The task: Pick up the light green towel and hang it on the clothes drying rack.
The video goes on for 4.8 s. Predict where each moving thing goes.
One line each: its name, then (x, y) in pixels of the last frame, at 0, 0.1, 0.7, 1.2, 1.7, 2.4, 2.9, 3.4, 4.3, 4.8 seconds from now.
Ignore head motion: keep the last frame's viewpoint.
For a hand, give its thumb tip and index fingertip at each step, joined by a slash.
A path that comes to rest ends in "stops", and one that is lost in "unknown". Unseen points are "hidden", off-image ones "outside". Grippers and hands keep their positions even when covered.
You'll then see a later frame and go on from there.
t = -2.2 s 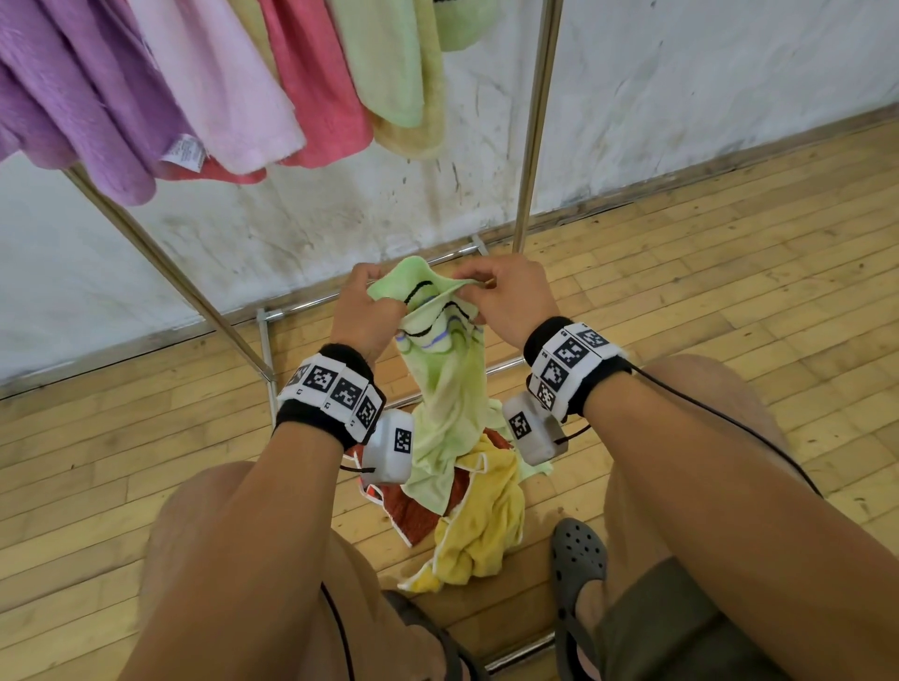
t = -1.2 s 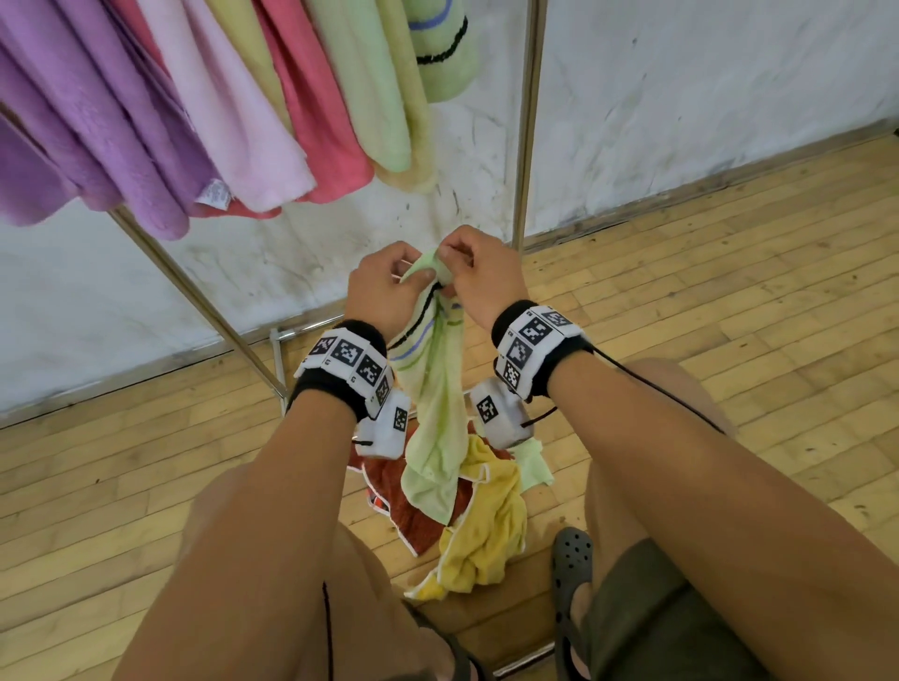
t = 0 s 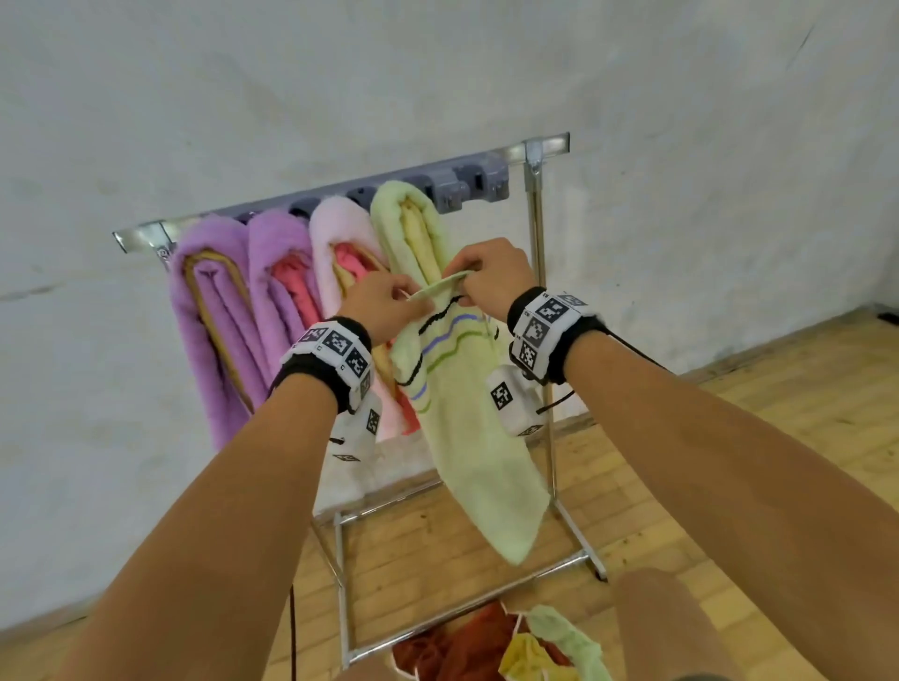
light green striped towel: (468, 414) (475, 407) (476, 435) (450, 411) (466, 426) (462, 411) (473, 411) (470, 384) (501, 380) (482, 357)
left hand: (432, 302)/(425, 306) (433, 295)/(424, 295) (397, 260)/(402, 251) (393, 257)/(403, 256) (391, 265)/(403, 267) (387, 244)/(392, 245) (393, 252)/(408, 243) (411, 225)/(412, 217) (433, 206)/(440, 221) (442, 216)/(445, 224)
right hand: (464, 289)/(441, 283) (464, 280)/(444, 273) (429, 273)/(421, 287) (431, 277)/(429, 291) (437, 284)/(447, 291) (432, 247)/(432, 263) (447, 237)/(422, 240) (420, 215)/(430, 224) (449, 221)/(447, 211) (451, 226)/(453, 219)

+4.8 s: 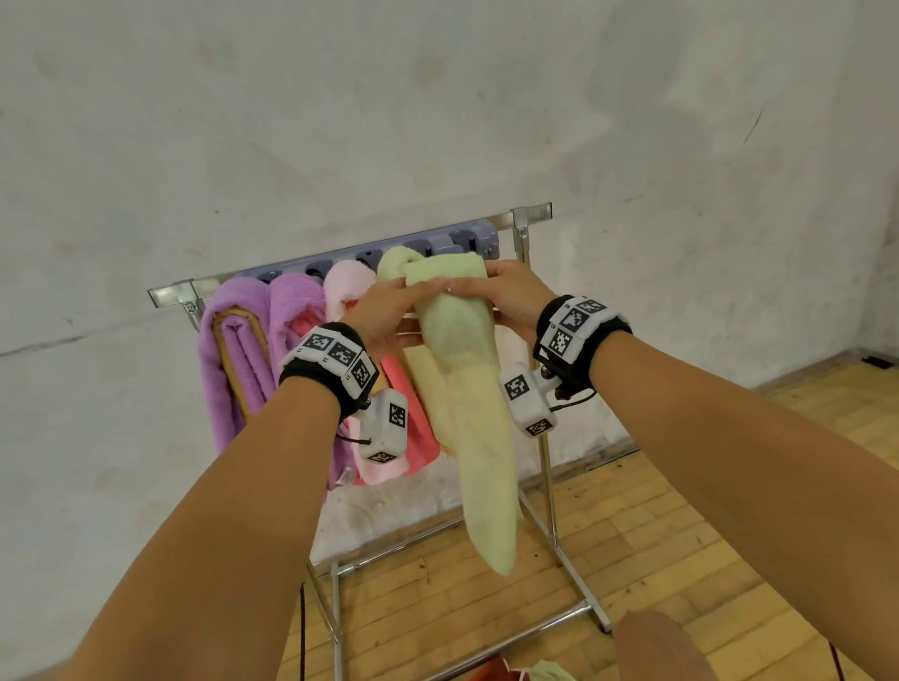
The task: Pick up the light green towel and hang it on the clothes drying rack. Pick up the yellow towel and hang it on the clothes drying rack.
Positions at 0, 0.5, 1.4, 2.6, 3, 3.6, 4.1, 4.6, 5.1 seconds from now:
light green striped towel: (475, 400) (492, 395) (494, 389) (475, 334) (481, 340) (482, 434) stops
left hand: (439, 279)/(442, 284) (442, 283)/(438, 278) (420, 282)/(429, 278) (453, 254)/(447, 245) (450, 272)/(450, 254) (418, 316)/(427, 306) (422, 427)/(433, 421) (470, 577)/(477, 576) outside
right hand: (447, 287)/(449, 280) (454, 282)/(451, 277) (457, 266)/(467, 269) (458, 250)/(440, 244) (468, 271)/(458, 251) (447, 311)/(434, 302) (449, 426)/(444, 417) (480, 571)/(478, 566) (516, 676)/(515, 677)

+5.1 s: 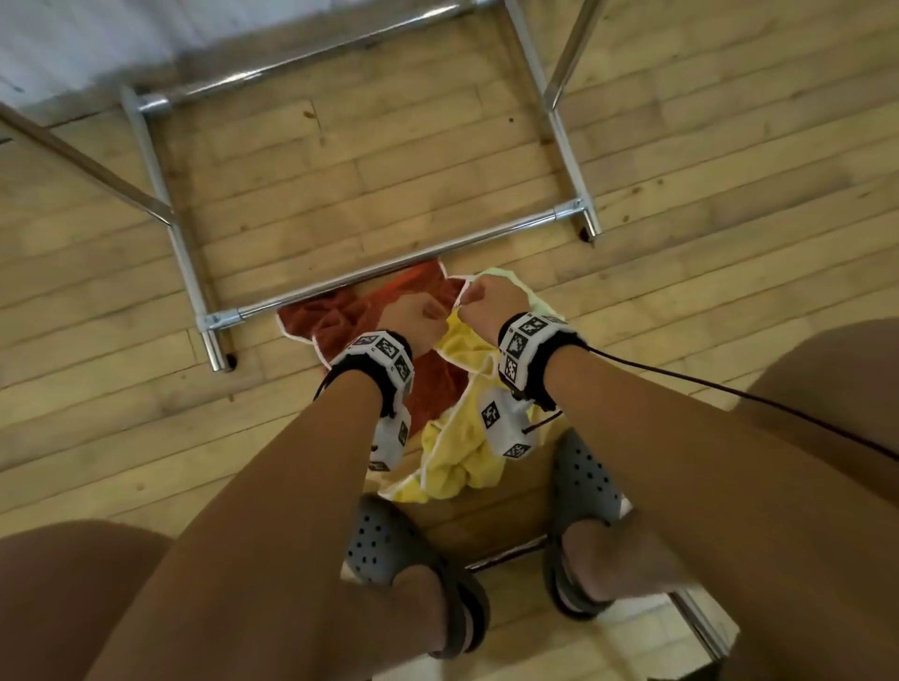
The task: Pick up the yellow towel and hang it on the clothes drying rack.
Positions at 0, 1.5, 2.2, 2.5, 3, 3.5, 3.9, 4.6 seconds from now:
yellow towel with white trim: (457, 428) (508, 543) (519, 573) (518, 562) (542, 508) (516, 476) (522, 490) (537, 519)
left hand: (441, 324)/(443, 324) (483, 97)/(504, 111) (526, 160)/(544, 69) (512, 146)/(540, 87) (523, 129)/(512, 150) (374, 57)/(404, 53) (387, 54)/(387, 31) (561, 8)/(499, 23)
right hand: (468, 309)/(464, 307) (441, 260)/(480, 150) (596, 127)/(552, 12) (482, 191)/(483, 43) (598, 190)/(579, 49) (574, 139)/(531, 84) (525, 176)/(544, 147) (564, 164)/(579, 163)

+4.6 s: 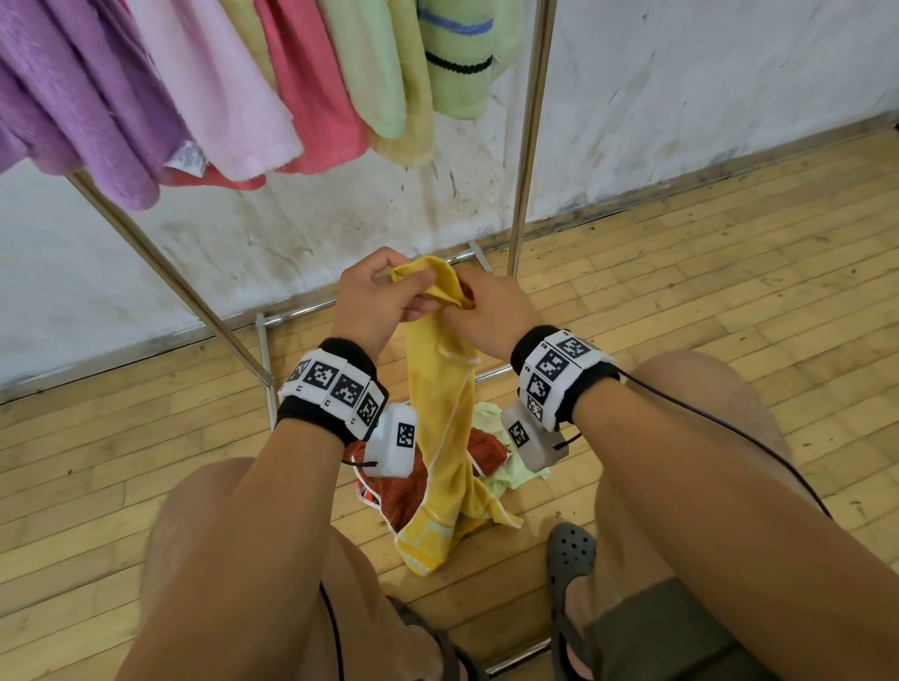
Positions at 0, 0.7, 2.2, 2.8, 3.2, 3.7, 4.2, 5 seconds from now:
yellow towel with white trim: (442, 414) (456, 421) (418, 97) (473, 3) (457, 2) outside outside outside
left hand: (430, 274)/(415, 278) (448, 301)/(438, 293) outside outside outside outside unknown
right hand: (445, 307)/(453, 308) (453, 297)/(449, 296) outside unknown

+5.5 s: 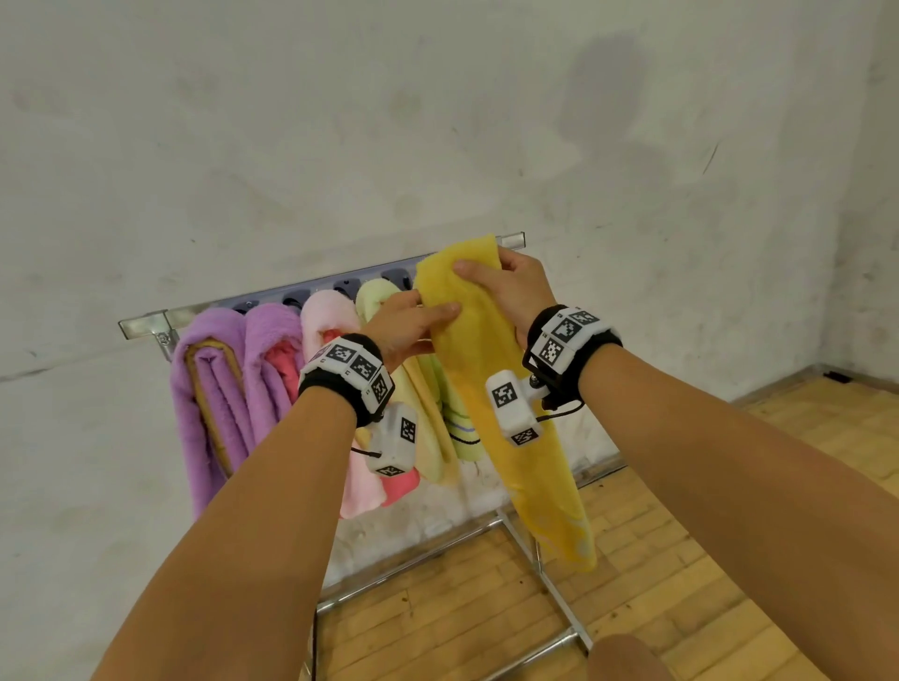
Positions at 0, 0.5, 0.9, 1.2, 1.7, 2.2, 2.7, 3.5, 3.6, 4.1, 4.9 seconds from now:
yellow towel with white trim: (499, 393) (474, 379) (487, 384) (488, 397) (482, 399) (462, 377) (456, 379) (452, 385) (450, 387) (444, 398) (476, 444)
left hand: (458, 303)/(457, 298) (438, 267)/(441, 272) (452, 288)/(436, 285) (410, 286)/(409, 275) (434, 274)/(437, 269) (412, 269)/(412, 259) (398, 282)/(403, 269) (422, 313)/(409, 302) (423, 324)/(412, 306) (410, 335)/(414, 298) (411, 328)/(406, 311)
right hand: (457, 264)/(461, 258) (458, 278)/(460, 272) (462, 274)/(464, 270) (460, 275)/(464, 268) (462, 262)/(487, 252) (459, 268)/(453, 263) (455, 272)/(441, 267) (431, 321)/(445, 284) (432, 316)/(447, 284) (462, 311)/(448, 285) (428, 321)/(429, 302)

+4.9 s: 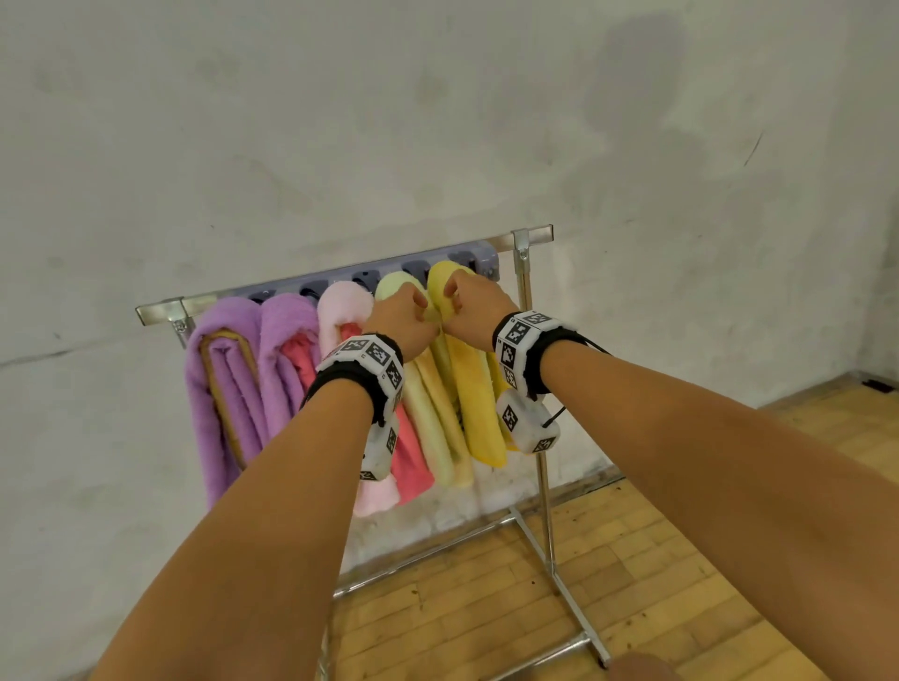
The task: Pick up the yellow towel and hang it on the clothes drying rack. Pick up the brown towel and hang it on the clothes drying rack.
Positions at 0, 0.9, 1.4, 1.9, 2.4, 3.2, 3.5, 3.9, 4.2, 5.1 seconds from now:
brown towel with white trim: hidden outside outside outside outside outside (469, 671) (441, 671) (461, 675) (474, 665)
left hand: (432, 325)/(427, 306) (460, 595)/(458, 582) outside outside outside (464, 615)/(465, 609) (451, 612)/(455, 591) (444, 620)/(445, 587) (453, 627)/(459, 600) (462, 608)/(466, 590)
right hand: (450, 317)/(451, 297) (464, 595)/(466, 583) outside outside outside (461, 636)/(459, 608) (474, 612)/(455, 571) (458, 613)/(449, 604) (453, 609)/(448, 593) (472, 593)/(468, 581)

